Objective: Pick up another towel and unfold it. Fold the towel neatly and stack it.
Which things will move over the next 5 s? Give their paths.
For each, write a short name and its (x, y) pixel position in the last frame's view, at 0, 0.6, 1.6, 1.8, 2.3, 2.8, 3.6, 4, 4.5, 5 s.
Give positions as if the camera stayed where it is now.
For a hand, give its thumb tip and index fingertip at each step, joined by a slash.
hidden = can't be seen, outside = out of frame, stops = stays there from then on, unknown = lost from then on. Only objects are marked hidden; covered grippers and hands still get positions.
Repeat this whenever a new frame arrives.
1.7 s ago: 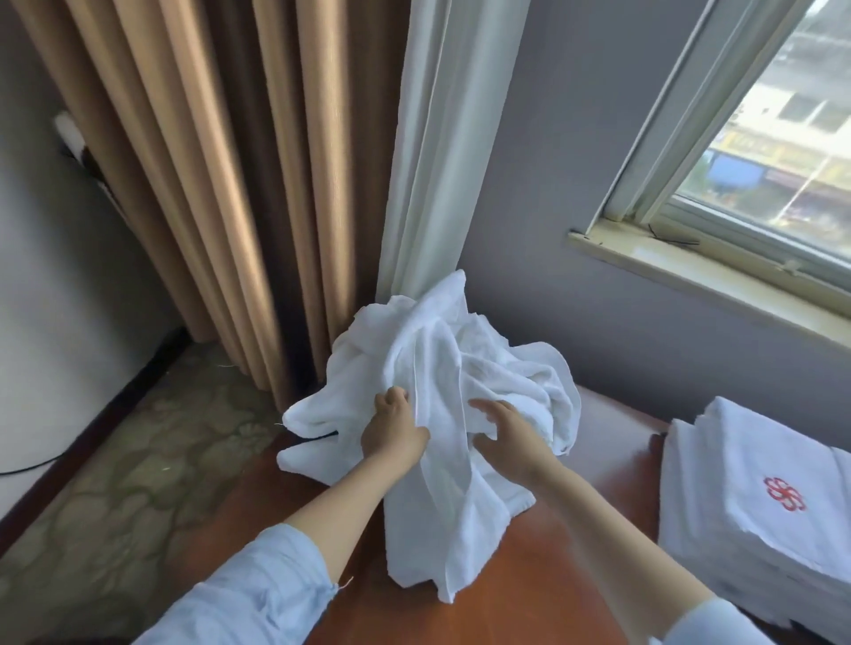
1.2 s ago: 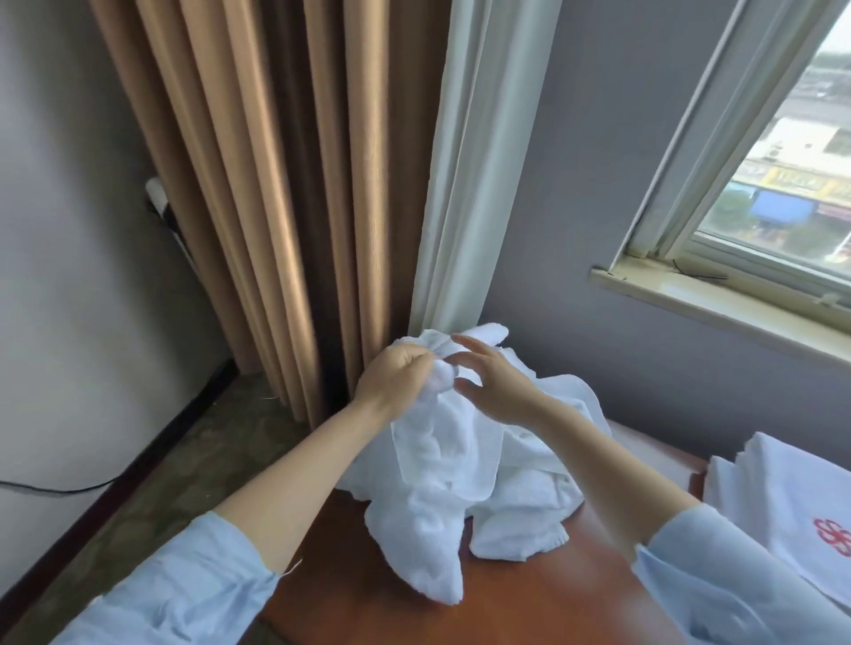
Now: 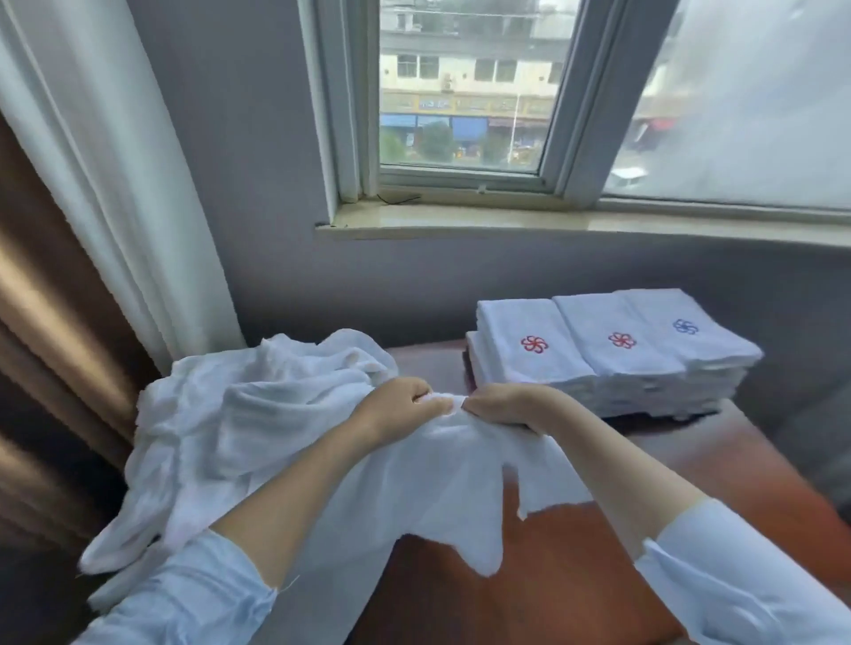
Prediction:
white towel with red flower logo: (399, 492) (511, 548) (463, 537) (476, 540) (565, 553) (607, 520) (607, 520) (601, 508) (579, 540) (624, 537)
left hand: (451, 401)/(412, 414) (553, 446)/(563, 413) (641, 538)/(646, 514) (657, 536)/(664, 509) (749, 527)/(743, 490) (672, 517)/(668, 498) (465, 629)/(457, 592) (461, 612)/(458, 624) (406, 558)/(366, 548) (527, 578)/(516, 556)
right hand: (465, 402)/(469, 422) (638, 441)/(618, 438) (675, 560)/(671, 516) (695, 560)/(685, 496) (784, 526)/(756, 466) (703, 492)/(676, 462) (488, 558)/(461, 537) (475, 548)/(465, 544) (464, 492)/(438, 464) (557, 549)/(533, 521)

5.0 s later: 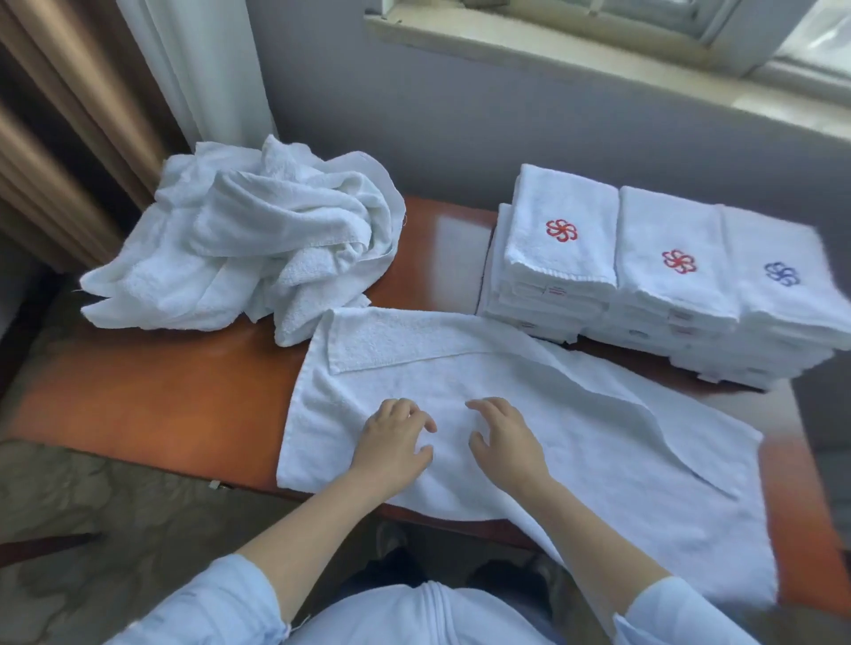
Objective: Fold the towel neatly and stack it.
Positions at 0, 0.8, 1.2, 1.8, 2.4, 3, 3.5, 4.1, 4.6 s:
white towel with red flower logo: (539, 432) (539, 432) (601, 452) (606, 436) (645, 469) (603, 475) (625, 470) (626, 464) (609, 460)
left hand: (433, 440)/(436, 420) (623, 504)/(630, 468) (648, 430)/(663, 403) (637, 393)/(641, 386) (672, 444)/(687, 442) (671, 478)/(674, 435) (724, 494)/(734, 451) (545, 450)/(543, 423) (415, 397)/(421, 374)
right hand: (478, 430)/(469, 400) (681, 540)/(683, 493) (749, 471)/(738, 446) (755, 454)/(736, 438) (816, 448)/(814, 449) (755, 512)/(727, 457) (795, 522)/(772, 466) (635, 450)/(609, 414) (469, 403)/(457, 373)

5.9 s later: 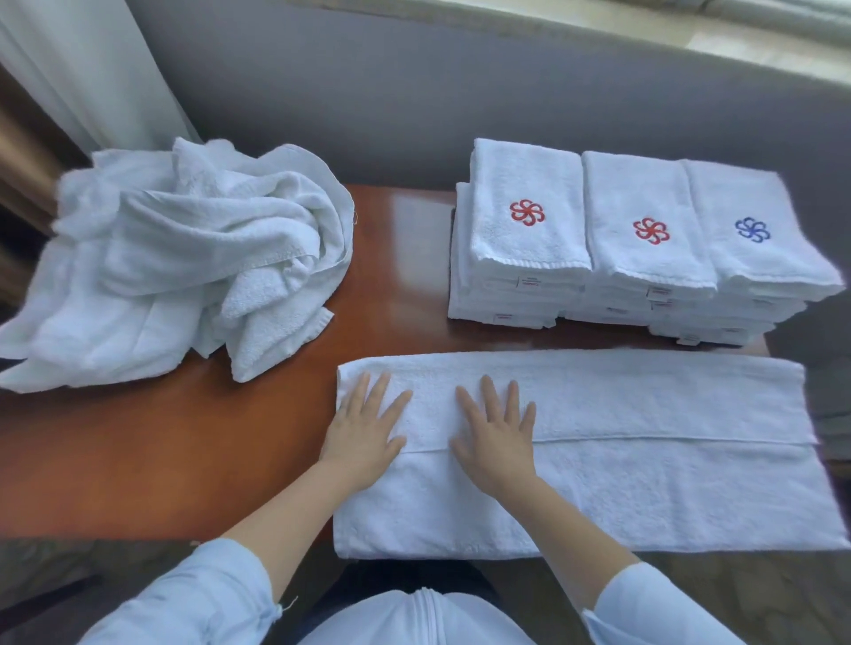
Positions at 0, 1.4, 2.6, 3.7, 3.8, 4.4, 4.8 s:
white towel with red flower logo: (578, 455) (559, 483) (543, 414) (544, 445) (544, 445) (549, 425) (562, 418)
left hand: (405, 428)/(406, 381) (323, 553)/(330, 537) (320, 408)/(327, 386) (579, 521)/(599, 501) (607, 530)/(628, 510) (692, 491)/(720, 472) (687, 475)/(703, 459)
right hand: (457, 432)/(462, 386) (455, 572)/(445, 518) (470, 388)/(459, 382) (680, 566)/(685, 525) (713, 582)/(718, 539) (778, 545)/(761, 506) (771, 512)/(747, 507)

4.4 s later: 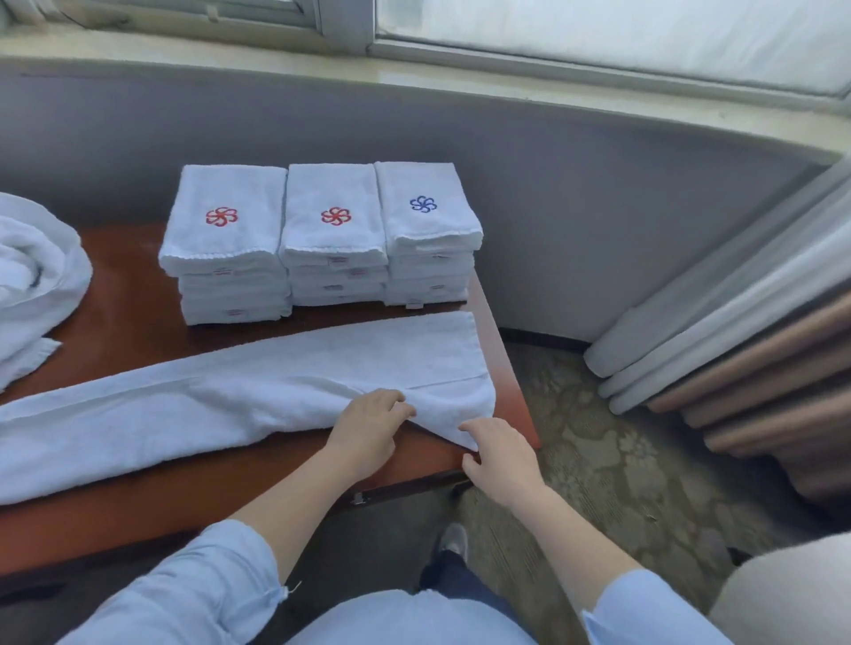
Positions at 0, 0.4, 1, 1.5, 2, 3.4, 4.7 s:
white towel with red flower logo: (253, 396) (276, 389) (271, 378) (277, 370) (289, 387) (313, 386) (320, 376)
left hand: (386, 423)/(415, 402) (398, 413)/(418, 398) (406, 320)/(406, 323) (407, 329)/(405, 332) (406, 377)/(401, 351) (66, 439)/(37, 408) (206, 321)/(217, 310)
right hand: (467, 451)/(460, 423) (478, 428)/(466, 431) (470, 310)/(463, 304) (468, 324)/(470, 298) (452, 377)/(437, 347) (132, 442)/(132, 402) (237, 373)/(228, 357)

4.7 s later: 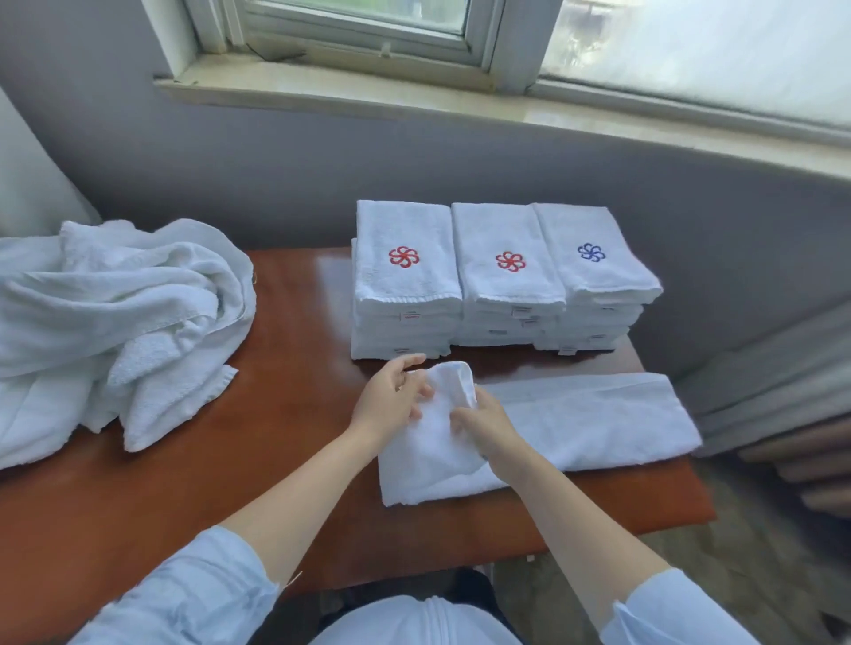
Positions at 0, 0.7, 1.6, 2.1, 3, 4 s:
white towel with red flower logo: (525, 432) (562, 423) (494, 439) (402, 448) (377, 454) (401, 447)
left hand: (419, 369)/(422, 356) (500, 438)/(479, 393) (414, 468)/(399, 410) (311, 479)/(296, 417) (476, 450)/(485, 424) (536, 439)/(515, 410)
right hand: (458, 427)/(442, 408) (536, 417)/(526, 375) (452, 480)/(438, 407) (352, 489)/(343, 415) (525, 448)/(538, 411) (525, 414)/(532, 409)

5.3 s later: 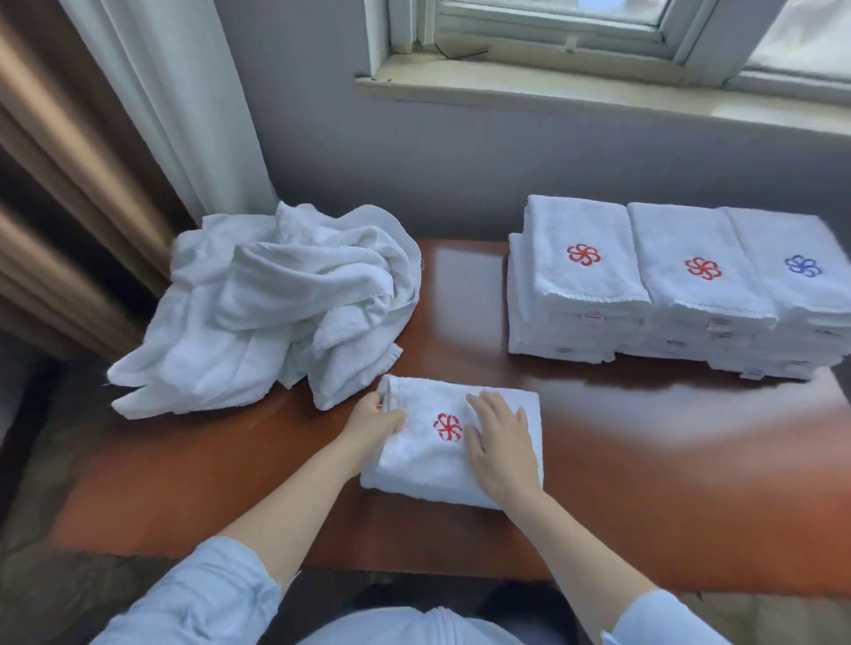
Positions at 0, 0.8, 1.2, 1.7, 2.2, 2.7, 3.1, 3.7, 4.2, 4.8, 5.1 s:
white towel with red flower logo: (455, 442) (442, 435) (447, 442) (453, 448) (460, 453) (490, 465) (489, 474) (491, 429) (539, 271) (623, 200) (600, 228)
left hand: (399, 421)/(402, 409) (388, 373)/(376, 392) (386, 398)/(380, 392) (398, 498)/(430, 406) (433, 504)/(431, 412) (448, 489)/(451, 439) (434, 503)/(451, 433) (435, 454)/(466, 371) (464, 311)/(506, 202) (570, 237)/(585, 156) (557, 262)/(564, 196)
right hand: (474, 424)/(469, 395) (436, 431)/(462, 395) (431, 448)/(456, 400) (435, 498)/(450, 400) (484, 487)/(501, 410) (526, 483)/(541, 427) (516, 513)/(541, 445) (538, 495)/(550, 400) (588, 338)/(608, 236) (674, 243)/(668, 169) (646, 260)/(638, 205)

